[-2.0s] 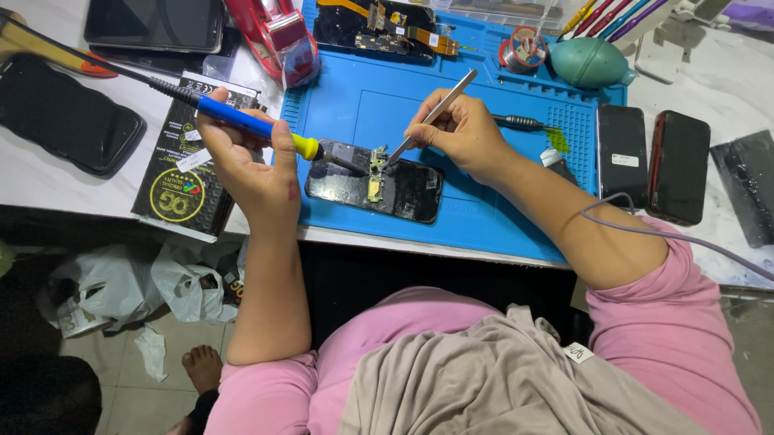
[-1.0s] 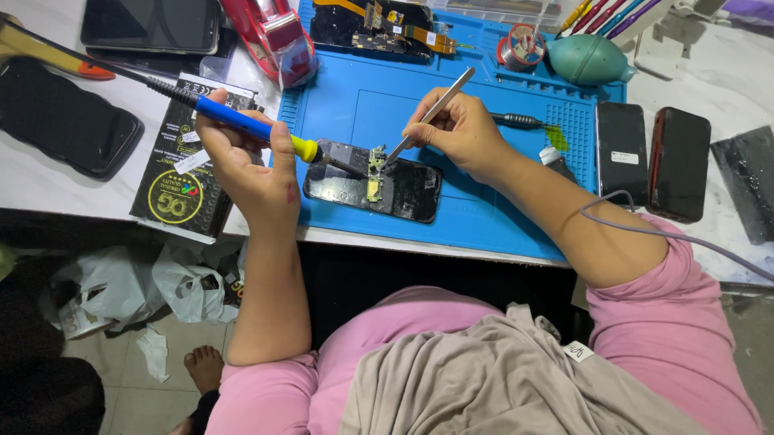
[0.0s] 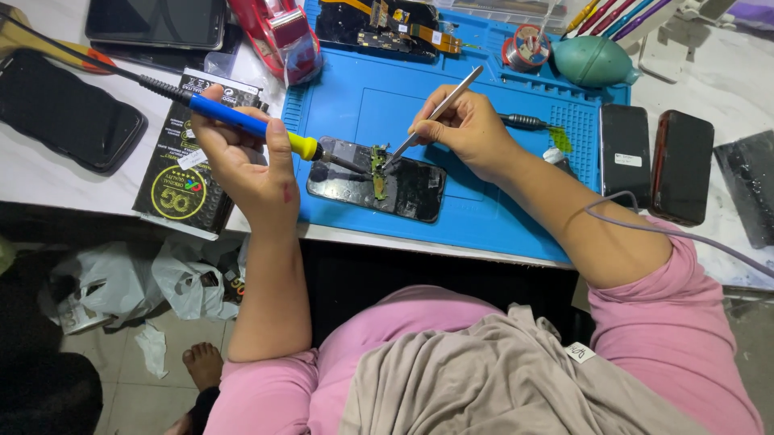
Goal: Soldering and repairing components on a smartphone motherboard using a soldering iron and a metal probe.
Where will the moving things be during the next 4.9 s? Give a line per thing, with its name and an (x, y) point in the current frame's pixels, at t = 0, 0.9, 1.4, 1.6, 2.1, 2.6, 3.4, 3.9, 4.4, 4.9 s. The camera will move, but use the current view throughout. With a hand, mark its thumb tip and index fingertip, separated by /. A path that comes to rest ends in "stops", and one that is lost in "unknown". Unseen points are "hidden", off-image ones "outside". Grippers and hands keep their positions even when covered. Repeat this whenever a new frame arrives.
small green circuit board: (379, 173) (378, 173) (378, 171) (378, 170) (379, 170) (380, 163) (381, 165) (381, 165) (379, 157) (378, 166)
right hand: (409, 126)/(416, 122) (409, 128)/(415, 124) (409, 126)/(418, 122) (411, 125)/(418, 120) (414, 120)/(420, 117) (421, 113)/(427, 110) (417, 119)/(426, 115) (418, 120)/(427, 116) (429, 108)/(437, 106) (412, 127)/(420, 125)

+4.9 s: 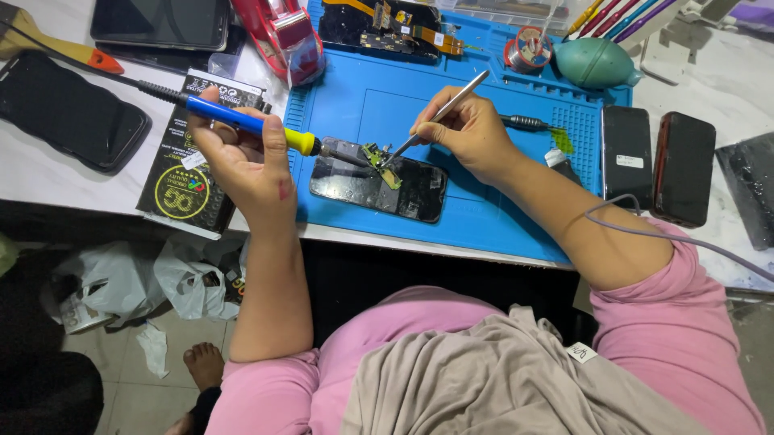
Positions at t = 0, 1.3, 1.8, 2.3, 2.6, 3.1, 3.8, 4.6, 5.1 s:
left hand: (269, 118)/(214, 93) (285, 118)/(225, 94) (287, 115)/(227, 93) (279, 114)/(219, 92) stops

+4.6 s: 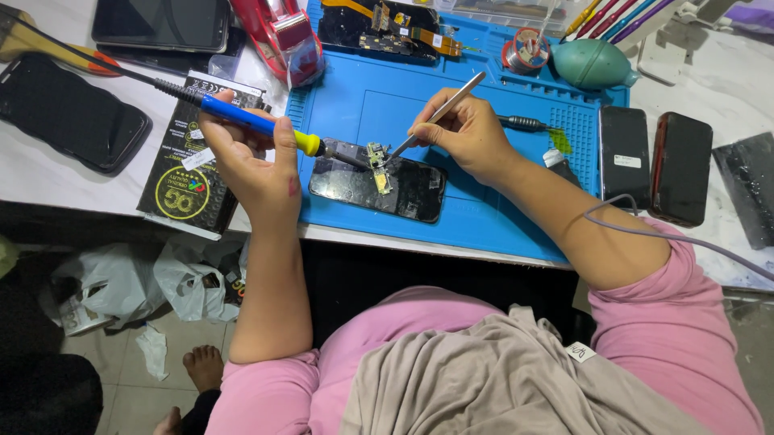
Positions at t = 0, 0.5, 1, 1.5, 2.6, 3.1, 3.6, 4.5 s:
metal tweezers: (435, 117) (436, 117) (436, 117) (435, 117) (435, 118) (439, 118) (441, 122) (438, 135)
right hand: (408, 129)/(415, 126) (410, 127)/(417, 124) (410, 126)/(417, 124) (409, 126)/(417, 125) (409, 127)/(415, 120) (413, 124)/(421, 122) (411, 130)/(419, 127) (405, 142)/(416, 142)

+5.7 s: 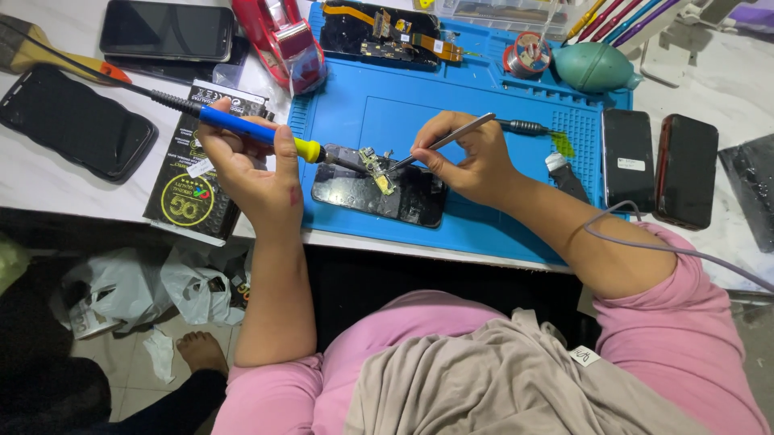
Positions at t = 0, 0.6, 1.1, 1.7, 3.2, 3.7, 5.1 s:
metal tweezers: (441, 141) (441, 139) (440, 138) (439, 132) (438, 123) stops
right hand: (413, 146)/(420, 149) (414, 144)/(421, 145) (411, 143)/(420, 143) (407, 136)/(416, 138) (412, 132)/(420, 130) stops

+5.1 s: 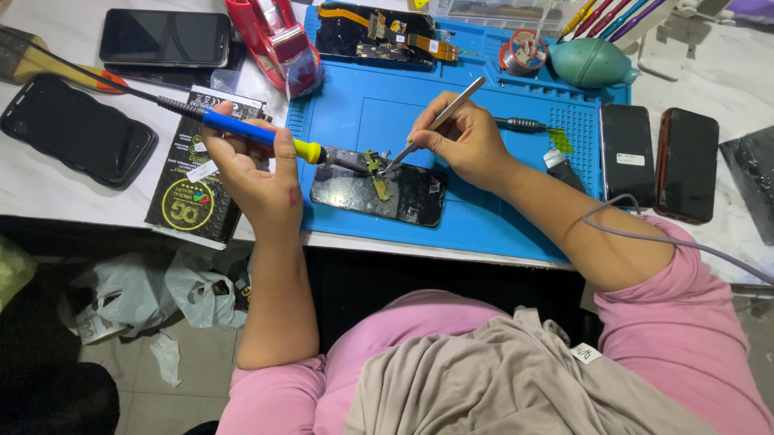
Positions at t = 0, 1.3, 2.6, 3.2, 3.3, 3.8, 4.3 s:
left hand: (283, 129)/(226, 107) (281, 129)/(223, 107) (277, 128)/(215, 106) (270, 128)/(208, 110) (272, 128)/(210, 109) (276, 127)/(217, 106) (281, 128)/(224, 105)

